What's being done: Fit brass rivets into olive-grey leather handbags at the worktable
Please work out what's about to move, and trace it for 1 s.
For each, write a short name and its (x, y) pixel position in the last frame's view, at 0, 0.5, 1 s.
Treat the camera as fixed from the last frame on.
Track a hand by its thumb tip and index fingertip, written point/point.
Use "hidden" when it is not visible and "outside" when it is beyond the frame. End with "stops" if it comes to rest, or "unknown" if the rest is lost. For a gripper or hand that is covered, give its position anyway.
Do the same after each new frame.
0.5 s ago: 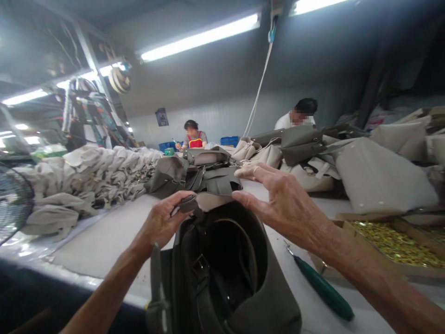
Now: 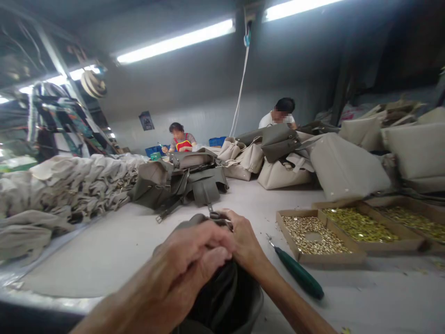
olive-grey leather handbag: (216, 283) (185, 301) (170, 328)
left hand: (220, 239)/(225, 244) (198, 250)/(202, 271) (192, 267)/(179, 296)

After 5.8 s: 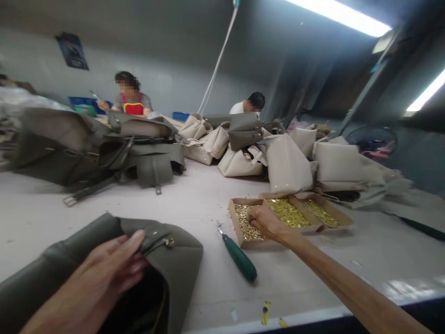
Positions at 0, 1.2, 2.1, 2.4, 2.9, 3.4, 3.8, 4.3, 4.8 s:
olive-grey leather handbag: (118, 278) (75, 316) (71, 322) (71, 324) (70, 321) (75, 316) (75, 289) (86, 269) (85, 271)
left hand: (144, 247)/(137, 246) (128, 231)/(136, 248) (130, 229)/(134, 248) (132, 228)/(136, 246) (130, 229)/(136, 249) (130, 228)/(134, 249) (133, 231)/(143, 246) (129, 241)/(147, 244) unknown
right hand: (255, 222)/(254, 226) (144, 232)/(146, 236) (140, 230)/(148, 236) (138, 230)/(141, 235) (143, 229)/(144, 227) (141, 230)/(146, 237) (142, 233)/(145, 237) (145, 236)/(145, 237) (144, 229)/(149, 238)

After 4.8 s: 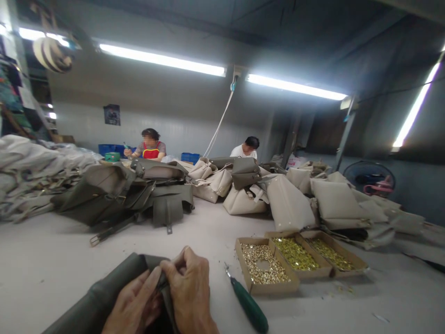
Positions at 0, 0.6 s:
olive-grey leather handbag: (125, 297) outside

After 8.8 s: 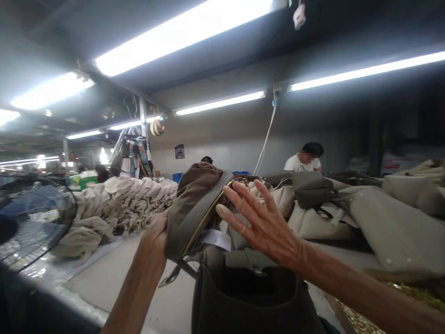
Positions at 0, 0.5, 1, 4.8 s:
brown zippered lining pouch: (197, 209) (228, 223) (239, 213) hidden
right hand: (244, 215)/(221, 207) (259, 217)/(240, 207) (263, 208)/(255, 200) outside

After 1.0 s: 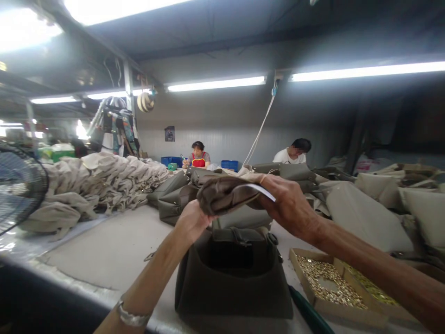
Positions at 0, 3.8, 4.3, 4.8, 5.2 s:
olive-grey leather handbag: (233, 278) (233, 278) (234, 271) (235, 260) (228, 272)
brown zippered lining pouch: (229, 195) hidden (214, 267) (217, 257) (225, 281)
right hand: (255, 189)/(248, 182) outside outside unknown

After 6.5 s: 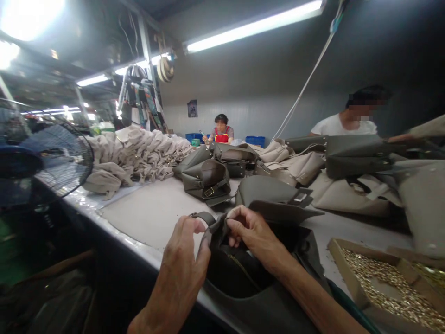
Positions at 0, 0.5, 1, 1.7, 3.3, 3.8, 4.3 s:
olive-grey leather handbag: (264, 278) (275, 282) (272, 286) (267, 280) (268, 282) (272, 282) (232, 266)
brown zippered lining pouch: (236, 267) (234, 273) (233, 261) (229, 255) (227, 265) (227, 256) hidden
left hand: (203, 235)/(206, 229) (210, 232)/(210, 223) (215, 224)/(218, 221) (215, 222)/(219, 222) (220, 222)/(219, 220) (219, 228)/(217, 220) (238, 199)/(237, 196)
right hand: (227, 221)/(229, 223) (232, 222)/(233, 226) (228, 229)/(228, 233) (222, 235)/(225, 240) (225, 231)/(236, 232) (235, 236)/(239, 239) unknown

